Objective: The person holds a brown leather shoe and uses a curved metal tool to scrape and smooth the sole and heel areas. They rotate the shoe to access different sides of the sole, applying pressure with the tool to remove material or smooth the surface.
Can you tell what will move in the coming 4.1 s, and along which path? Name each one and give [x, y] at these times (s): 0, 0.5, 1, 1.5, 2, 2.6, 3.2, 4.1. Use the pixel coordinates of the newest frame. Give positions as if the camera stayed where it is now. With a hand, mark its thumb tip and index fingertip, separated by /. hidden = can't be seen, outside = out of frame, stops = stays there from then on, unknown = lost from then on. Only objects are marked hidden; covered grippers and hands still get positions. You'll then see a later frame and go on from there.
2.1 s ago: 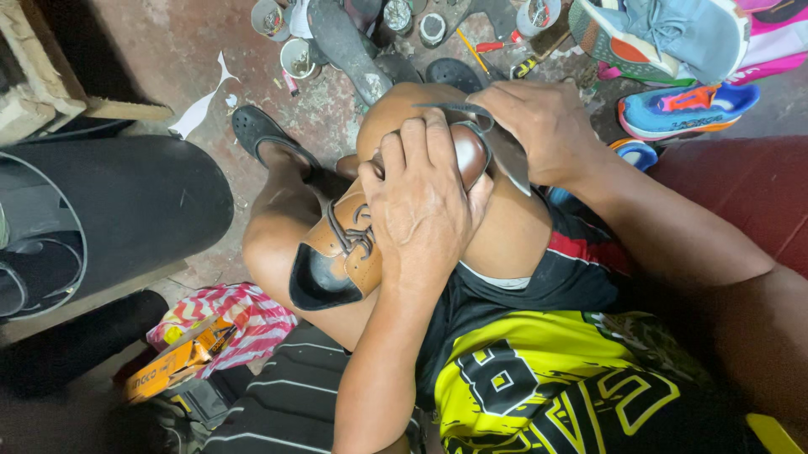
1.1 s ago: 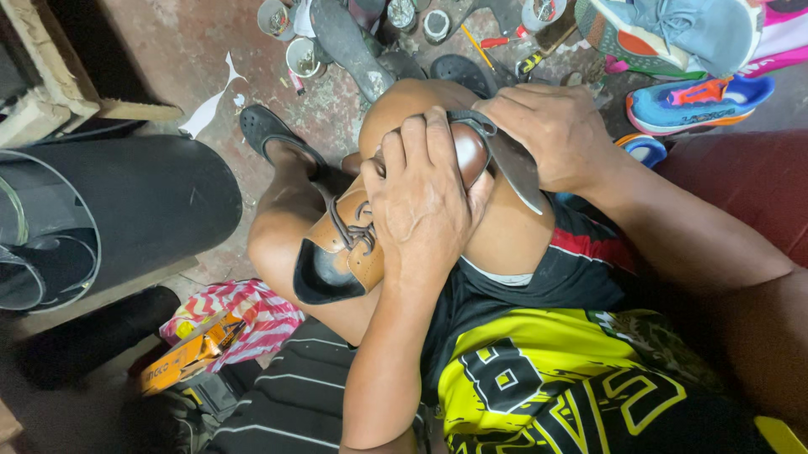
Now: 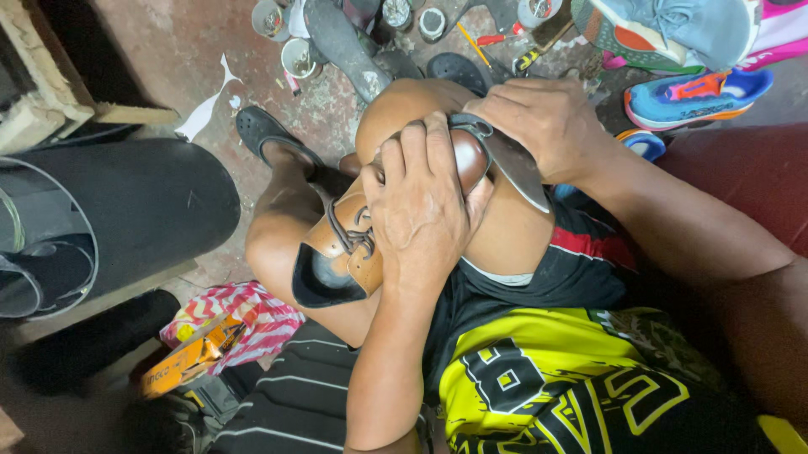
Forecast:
brown leather lace-up shoe: [381, 217] [381, 217] [383, 218] [383, 222] [382, 221] [386, 224] [415, 230] [365, 235]
curved metal knife: [516, 169] [503, 149] [513, 161] [504, 150] [509, 157] [508, 152] [547, 170] [531, 215]
left hand: [486, 184]/[436, 111] [484, 185]/[434, 117] [487, 190]/[438, 119] [487, 190]/[438, 120] [487, 192]/[440, 123] [489, 193]/[441, 126] [497, 259]/[518, 225] [448, 230]/[433, 195]
right hand: [484, 149]/[472, 113] [484, 140]/[465, 107] [482, 143]/[470, 110] [490, 143]/[471, 110] [483, 143]/[464, 112] [500, 144]/[474, 115] [515, 146]/[486, 118] [495, 188]/[461, 154]

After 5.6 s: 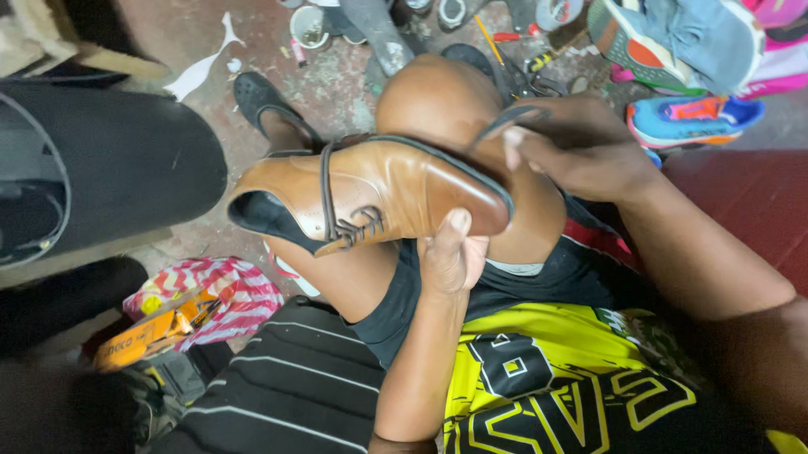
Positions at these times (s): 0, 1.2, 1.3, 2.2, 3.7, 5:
brown leather lace-up shoe: [371, 195] [343, 235] [342, 246] [348, 291] [354, 263] [177, 279]
curved metal knife: [524, 129] [516, 160] [514, 165] [516, 179] [486, 199] [568, 77]
left hand: [462, 217]/[450, 175] [449, 259]/[441, 175] [450, 259]/[437, 176] [460, 261]/[459, 221] [473, 271]/[452, 213] [286, 236]/[274, 210]
right hand: [512, 136]/[500, 134] [468, 220]/[447, 195] [463, 217]/[446, 197] [443, 220]/[428, 221] [424, 263]/[393, 224] [483, 60]/[499, 80]

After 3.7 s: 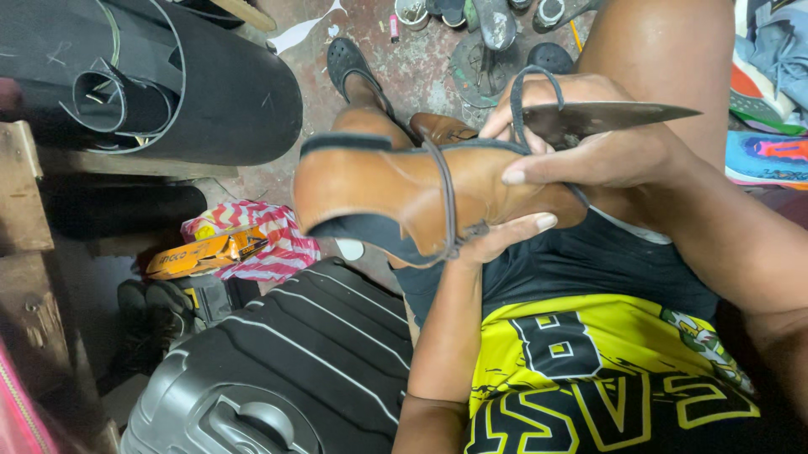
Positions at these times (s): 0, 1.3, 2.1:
brown leather lace-up shoe: [429, 192] [262, 176] [331, 67]
curved metal knife: [596, 120] [689, 45] hidden
left hand: [546, 220]/[538, 160] [367, 160]/[357, 140] [399, 94]/[395, 75]
right hand: [513, 181]/[492, 138] [603, 19]/[611, 46] [623, 44]/[613, 45]

